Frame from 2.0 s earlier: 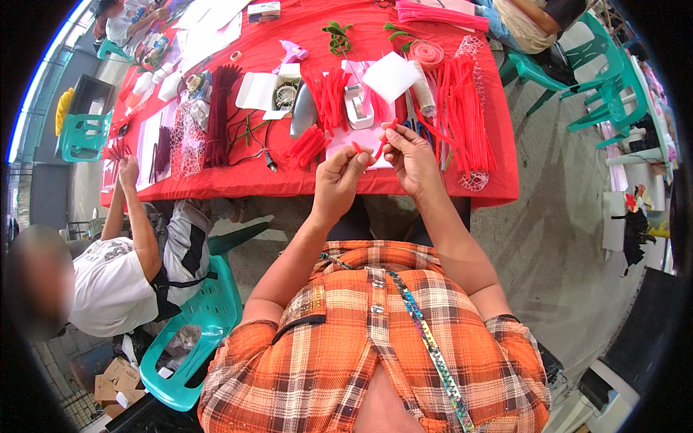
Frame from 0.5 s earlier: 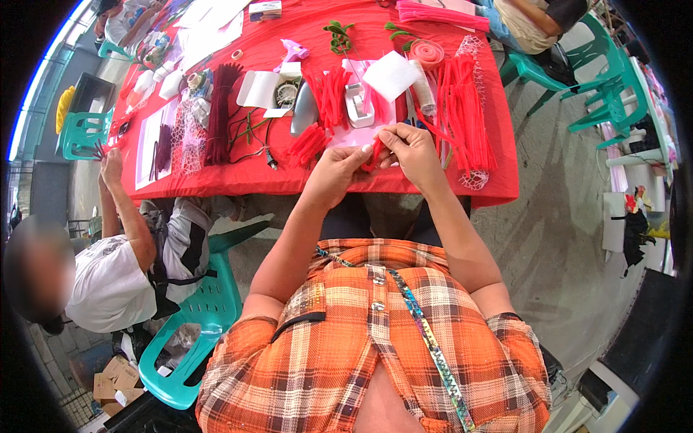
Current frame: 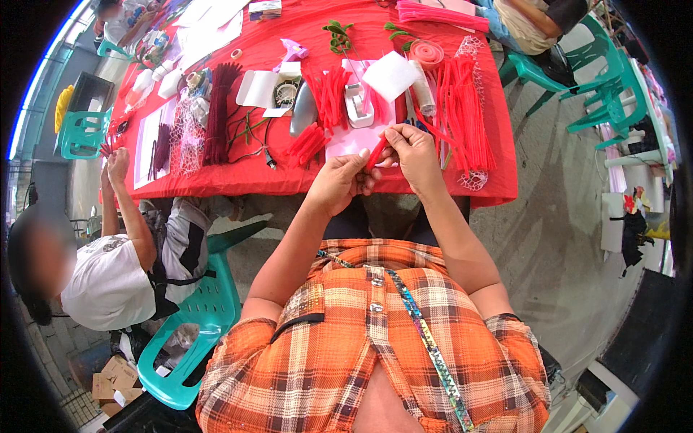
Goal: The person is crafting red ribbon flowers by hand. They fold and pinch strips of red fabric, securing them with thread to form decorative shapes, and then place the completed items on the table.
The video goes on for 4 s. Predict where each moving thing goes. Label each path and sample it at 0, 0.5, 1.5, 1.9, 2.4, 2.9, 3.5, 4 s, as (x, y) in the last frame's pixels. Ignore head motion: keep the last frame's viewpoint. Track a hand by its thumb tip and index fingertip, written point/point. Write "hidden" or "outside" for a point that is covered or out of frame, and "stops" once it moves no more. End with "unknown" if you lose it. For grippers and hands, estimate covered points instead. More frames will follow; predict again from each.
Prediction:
red pipe-cleaner flower bundle: (376, 154) (380, 155) (362, 173) (367, 177) (369, 152) (386, 159) stops
short red pipe-cleaner strip: hidden hidden hidden (299, 137) (347, 153) (357, 155) hidden hidden
left hand: (366, 153)/(376, 166) (369, 163)/(376, 172) (324, 150)/(320, 151) (294, 144)/(290, 137) (333, 155)/(333, 151) (358, 148)/(360, 141) (382, 176)/(383, 167) (376, 168)/(377, 162)
right hand: (388, 129)/(381, 135) (389, 137)/(381, 142) (366, 178)/(360, 175) (363, 168)/(361, 165) (373, 157)/(370, 148) (387, 153)/(385, 143) stops

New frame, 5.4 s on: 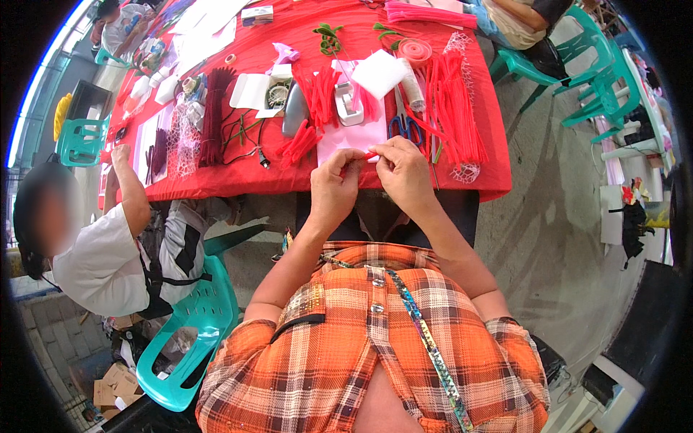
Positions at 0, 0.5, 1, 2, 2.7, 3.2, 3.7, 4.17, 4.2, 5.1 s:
red pipe-cleaner flower bundle: (369, 157) (374, 155) (375, 159) (375, 170) (374, 174) (367, 172) (368, 168) (368, 163) (369, 163) (369, 156)
short red pipe-cleaner strip: hidden hidden hidden hidden hidden hidden (301, 131) (294, 121) (297, 121) (354, 153)
left hand: (358, 161)/(360, 158) (362, 165)/(360, 159) (369, 161)/(355, 155) (367, 166)/(363, 154) (370, 168)/(370, 158) (342, 151)/(344, 150) (294, 144)/(289, 139) (282, 135)/(282, 129) (287, 135)/(287, 128) (355, 164)/(357, 160)

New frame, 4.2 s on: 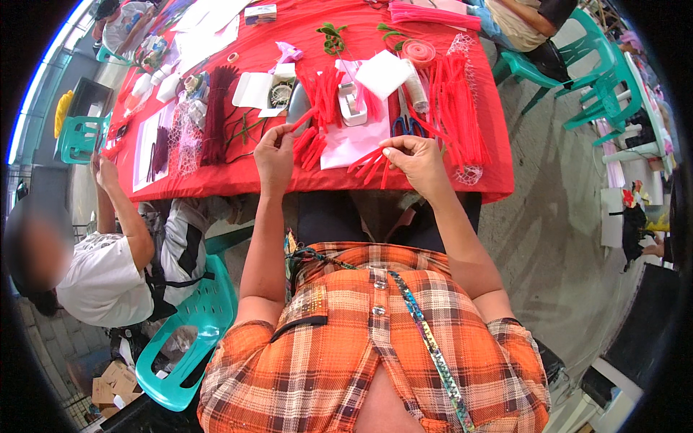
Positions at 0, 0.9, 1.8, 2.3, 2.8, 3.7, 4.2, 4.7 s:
red pipe-cleaner flower bundle: (374, 163) (373, 157) (377, 156) (370, 149) (391, 147) (384, 155) stops
short red pipe-cleaner strip: (301, 120) (358, 153) (362, 151) (344, 152) (326, 153) hidden hidden hidden
left hand: (291, 134)/(290, 127) (359, 165)/(362, 161) (361, 162)/(360, 157) (344, 145)/(336, 138) (315, 126)/(308, 122) (373, 161)/(375, 144) (374, 153)/(357, 140) (372, 154)/(357, 144)
right hand: (384, 152)/(379, 147) (387, 146)/(382, 141) (394, 148)/(390, 142) (389, 147)/(386, 141) (406, 140)/(403, 133) (393, 143)/(389, 141) (389, 147)/(385, 144) (387, 147)/(383, 143)

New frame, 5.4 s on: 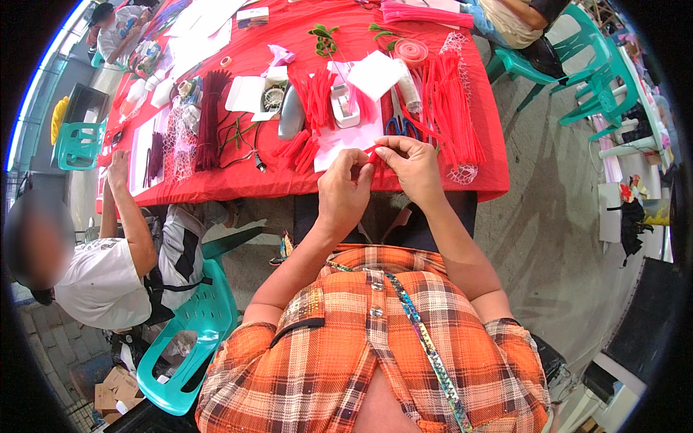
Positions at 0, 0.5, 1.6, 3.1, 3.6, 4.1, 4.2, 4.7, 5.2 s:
red pipe-cleaner flower bundle: (374, 158) (371, 161) (374, 202) (371, 195) (368, 192) (372, 197) (373, 198) (376, 203) (357, 170)
left hand: (368, 166)/(364, 160) (367, 170)/(365, 159) (363, 189)/(371, 178) (366, 191)/(363, 185) (369, 190)/(368, 189) (370, 196)/(369, 190) (372, 197)/(371, 191) (374, 204)/(371, 197) (359, 194)/(359, 179)
right hand: (380, 149)/(377, 144) (380, 149)/(378, 141) (379, 191)/(373, 192) (377, 188)/(370, 180) (377, 185)/(375, 178) (381, 188)/(378, 190) (383, 189)/(380, 191) (380, 188)/(378, 190) (368, 166)/(366, 165)

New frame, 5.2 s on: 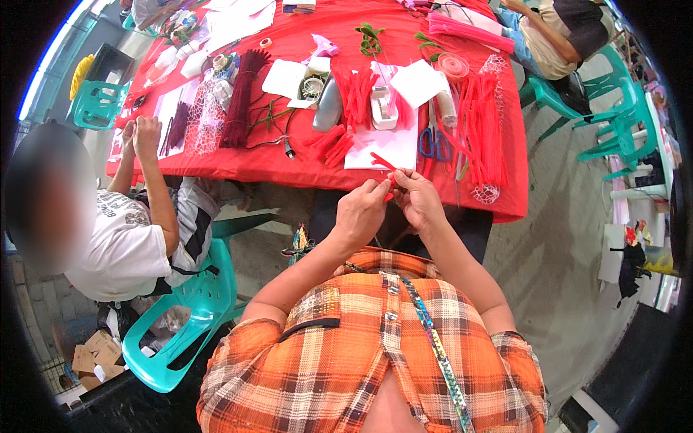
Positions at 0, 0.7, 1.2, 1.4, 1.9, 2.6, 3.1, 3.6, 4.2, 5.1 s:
red pipe-cleaner flower bundle: (388, 173) (385, 169) (380, 172) (379, 171) (384, 162) (400, 153) (410, 163) (418, 161) (406, 152) (403, 149)
gray glasses case: (328, 106) (328, 106) (328, 106) (328, 106) (329, 101) (363, 125) (399, 148) (401, 144) (401, 136) (392, 148)
left hand: (387, 197)/(389, 182) (376, 179)/(379, 168) (382, 176)/(375, 162) (384, 177)/(378, 162) (336, 114)/(317, 104) (348, 154)/(342, 126) (395, 168)/(390, 149) (403, 164)/(392, 141) (396, 153)/(386, 141) (387, 144)/(380, 138)
right hand: (399, 171)/(396, 170) (398, 158)/(396, 161) (395, 164)/(392, 166) (395, 162)/(391, 165) (399, 146)/(394, 149) (417, 139)/(409, 137) (425, 156)/(419, 154) (429, 152)/(421, 150) (418, 145)/(411, 144) (417, 138)/(415, 136)

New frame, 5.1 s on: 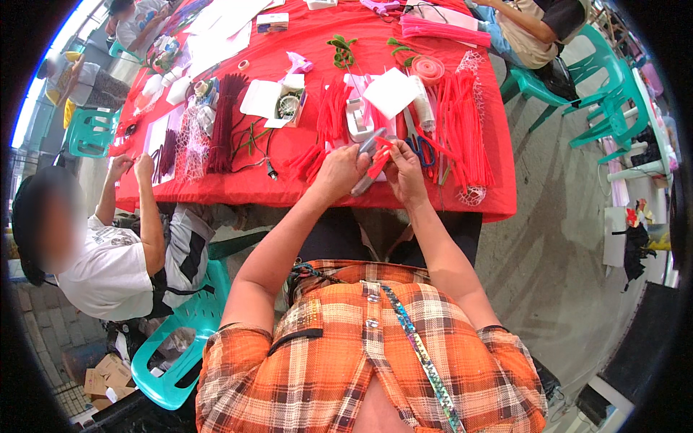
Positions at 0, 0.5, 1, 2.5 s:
red pipe-cleaner flower bundle: (381, 159) (390, 166) (393, 168) (379, 184)
gray glasses case: (369, 160) (373, 150) (357, 144) (263, 107)
eyeglasses: hidden hidden (352, 141) (361, 167)
left hand: (365, 156)/(358, 150) (369, 162)/(359, 156) (342, 146)/(340, 143) (341, 162)/(345, 151)
right hand: (394, 146)/(392, 145) (405, 159)/(399, 160) (410, 153)/(405, 153) (394, 163)/(397, 160)

